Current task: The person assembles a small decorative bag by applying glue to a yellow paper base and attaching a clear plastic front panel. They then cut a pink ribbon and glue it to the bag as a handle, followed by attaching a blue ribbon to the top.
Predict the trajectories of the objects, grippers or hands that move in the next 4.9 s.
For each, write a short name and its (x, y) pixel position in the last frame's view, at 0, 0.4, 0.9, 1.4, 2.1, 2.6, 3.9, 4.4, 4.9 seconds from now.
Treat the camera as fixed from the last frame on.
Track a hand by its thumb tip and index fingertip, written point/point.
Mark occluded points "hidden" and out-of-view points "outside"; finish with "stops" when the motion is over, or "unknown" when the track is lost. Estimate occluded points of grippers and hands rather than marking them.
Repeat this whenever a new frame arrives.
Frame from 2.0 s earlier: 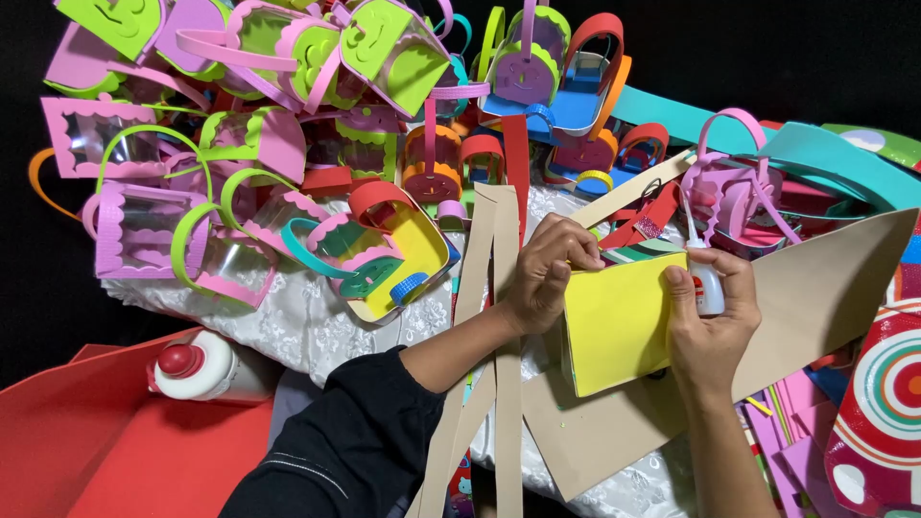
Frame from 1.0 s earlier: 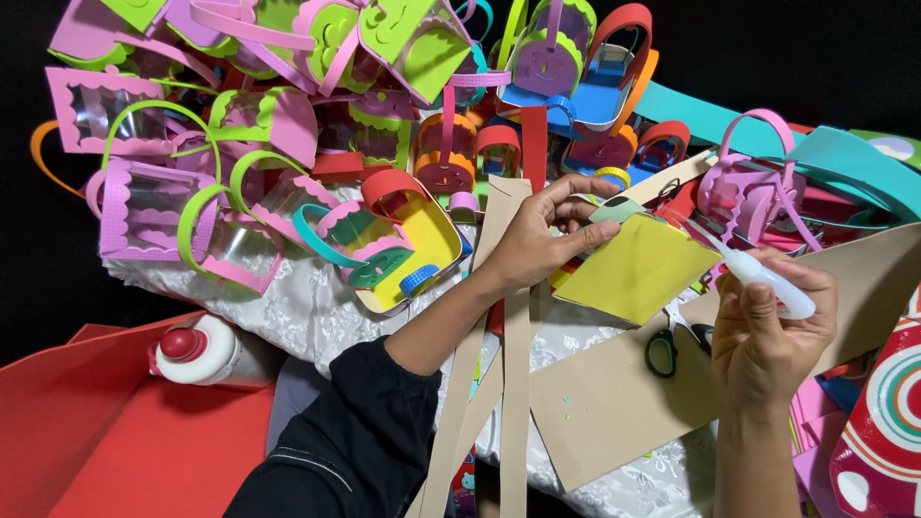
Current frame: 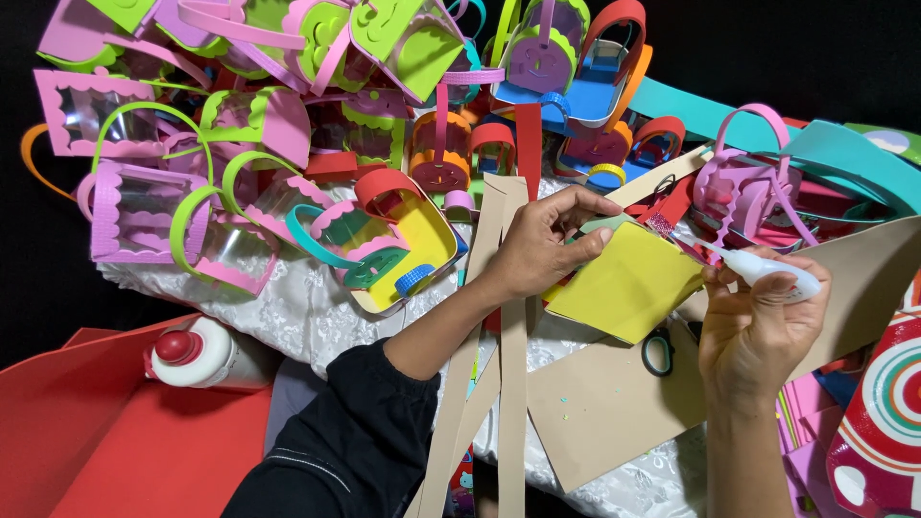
small white glue bottle: (770, 275) (760, 277) (751, 278) (744, 277) (747, 285) (755, 290) (781, 291) (785, 301) (764, 294)
left hand: (609, 233)/(617, 214) (613, 240)/(622, 214) (608, 236)/(622, 211) (608, 235)/(623, 212) (611, 235)/(625, 211) (609, 239)/(626, 213) (616, 260)/(636, 223) (613, 253)/(630, 217) (612, 253)/(631, 218)
right hand: (783, 272)/(784, 265) (771, 276)/(775, 266) (756, 279)/(771, 271) (747, 283)/(763, 274) (736, 287)/(764, 280) (738, 291)/(773, 284) (777, 288)/(800, 284) (778, 301)/(809, 298) (758, 300)/(789, 291)

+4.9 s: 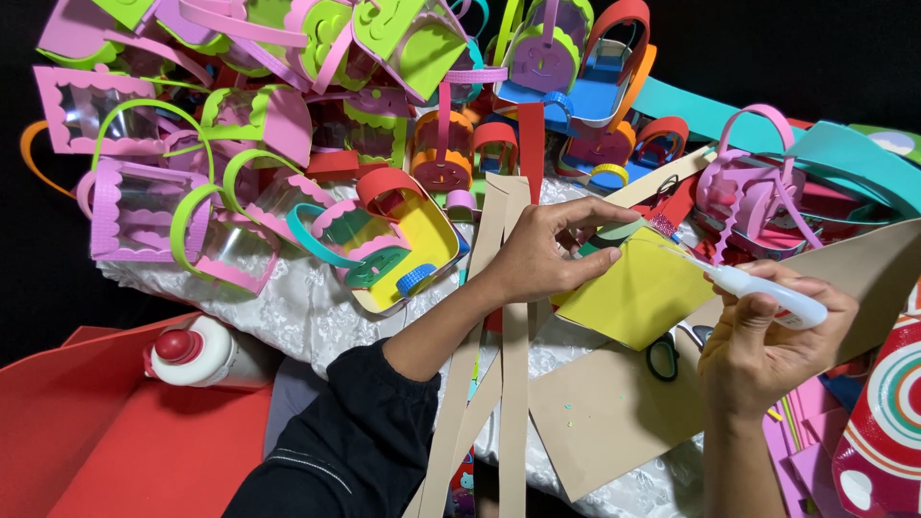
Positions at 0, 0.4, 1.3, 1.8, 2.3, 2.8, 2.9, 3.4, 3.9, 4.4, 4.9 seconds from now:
yellow tray with pink and green basket: (633, 286) (633, 286) (645, 261) (619, 246) (638, 243) (648, 239) stops
small white glue bottle: (770, 295) (767, 295) (829, 280) (723, 278) (693, 281) (687, 279) (687, 279) (678, 282) stops
left hand: (617, 253)/(636, 219) (616, 253)/(635, 218) (566, 250)/(638, 229) (556, 221)/(549, 212) (571, 244)/(563, 239) (572, 243)/(569, 240) (571, 244)/(570, 238) stops
right hand: (765, 301)/(795, 292) (763, 298)/(788, 292) (859, 283)/(851, 277) (750, 271)/(737, 271) (697, 268)/(701, 272) (677, 265)/(690, 271) (676, 266)/(692, 272) (663, 272)/(680, 274) stops

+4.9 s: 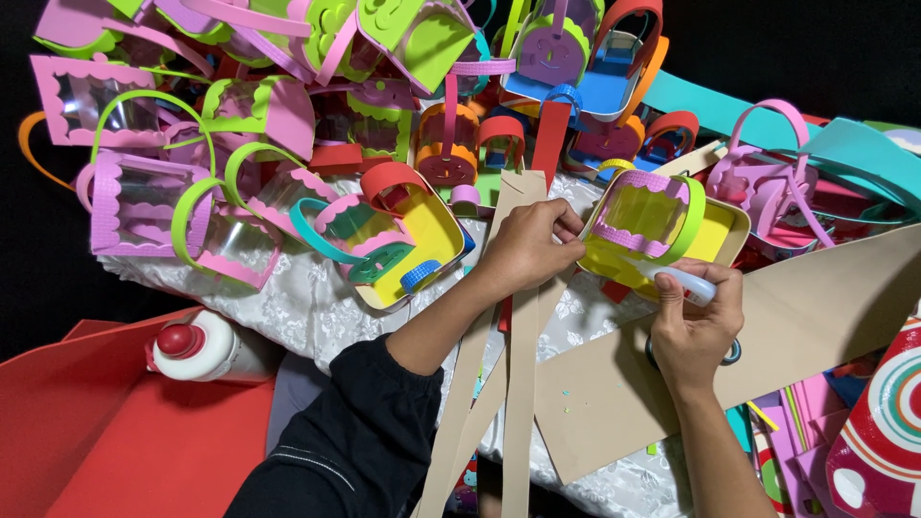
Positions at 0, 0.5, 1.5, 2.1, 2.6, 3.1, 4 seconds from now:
yellow tray with pink and green basket: (663, 237) (664, 237) (665, 238) (665, 237) (657, 236) (664, 240) (695, 251)
small white glue bottle: (682, 283) (680, 285) (679, 285) (682, 283) (701, 278) (814, 259) hidden
left hand: (582, 246)/(583, 233) (581, 245)/(584, 233) (583, 246)/(583, 234) (583, 248)/(582, 235) (580, 245)/(577, 235) (585, 242)/(581, 231) (616, 238)/(622, 218)
right hand: (664, 271)/(685, 271) (658, 273)/(678, 274) (659, 276)/(680, 275) (664, 273)/(684, 274) (690, 265)/(705, 269) (767, 268)/(758, 260) (749, 258)/(732, 281)

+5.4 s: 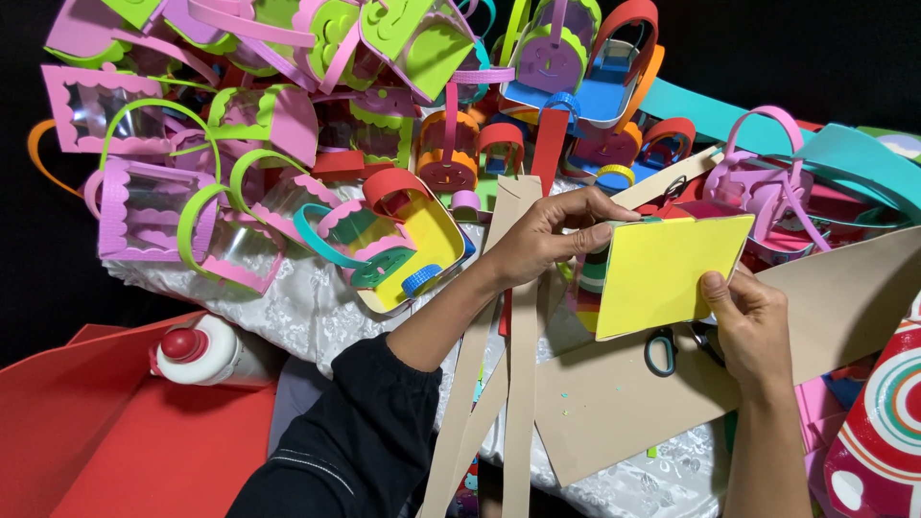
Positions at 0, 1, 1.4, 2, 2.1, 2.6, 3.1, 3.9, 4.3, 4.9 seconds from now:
yellow tray with pink and green basket: (669, 273) (671, 270) (669, 270) (667, 268) (666, 266) (666, 270) (656, 259) (670, 255) (678, 264) (687, 262)
small white glue bottle: hidden hidden hidden hidden hidden hidden (802, 274) (739, 308) (754, 310) (762, 310)
left hand: (609, 232)/(630, 220) (610, 241)/(634, 217) (606, 235)/(632, 220) (601, 228)/(624, 218) (594, 215)/(620, 212) (599, 222)/(618, 212) (593, 210)/(594, 199) (590, 234)/(612, 226) (588, 248)/(613, 243) (599, 259)/(616, 228)
right hand: (705, 275)/(689, 273) (705, 274)/(692, 265) (706, 273)/(693, 261) (709, 272)/(694, 267) (713, 271)/(697, 271) (717, 272)/(705, 258) (732, 280)/(745, 261) (753, 259)/(744, 293) (777, 255)/(740, 254) (793, 259)/(761, 267)

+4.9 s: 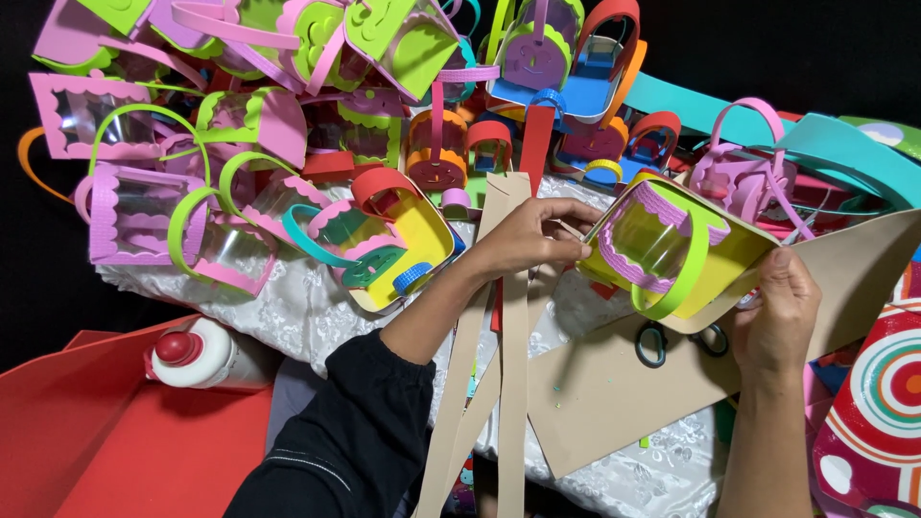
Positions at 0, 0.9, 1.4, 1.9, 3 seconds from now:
yellow tray with pink and green basket: (675, 255) (663, 236) (604, 145) (569, 132) (590, 213)
small white glue bottle: (748, 299) hidden hidden hidden (642, 282)
large beige sheet with colorful circle-patterned side: (708, 371) (708, 371) (708, 371) (708, 371) (736, 363)
left hand: (587, 254)/(604, 223) (590, 240)/(600, 218) (539, 186)/(548, 180) (530, 190)/(532, 186) (544, 203)/(547, 142)
right hand: (778, 249)/(747, 258) (772, 250)/(735, 236) (711, 265)/(694, 245) (653, 276)/(664, 256) (763, 262)/(845, 240)

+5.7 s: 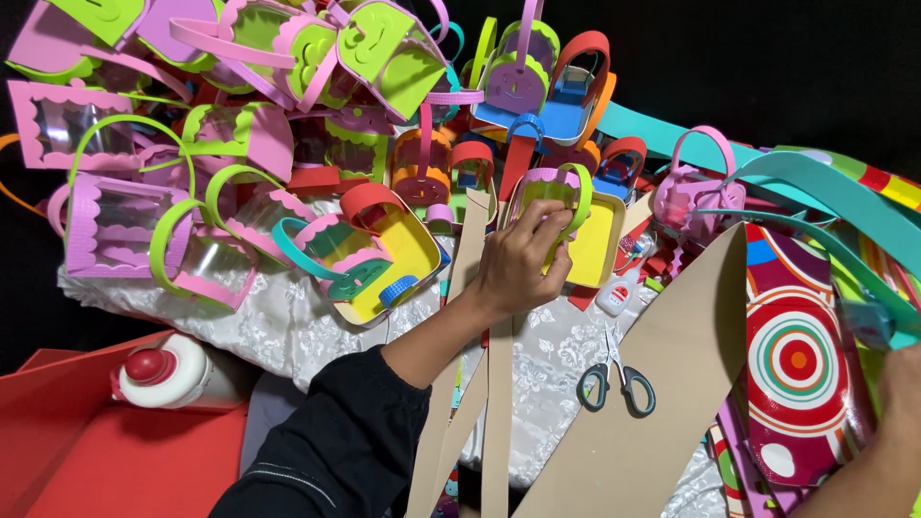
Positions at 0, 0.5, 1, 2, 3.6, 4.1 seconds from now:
large beige sheet with colorful circle-patterned side: (698, 360) (698, 360) (698, 360) (702, 259) hidden hidden
black-handled scissors: (614, 374) (614, 374) (614, 374) (593, 337) (608, 322) (608, 322)
cartoon-patterned strip: hidden hidden (814, 258) (782, 318) hidden hidden
left hand: (561, 247)/(570, 218) (560, 247)/(569, 217) (558, 246)/(568, 217) (616, 328)/(626, 269) (571, 256)/(560, 192) (587, 261)/(600, 249)

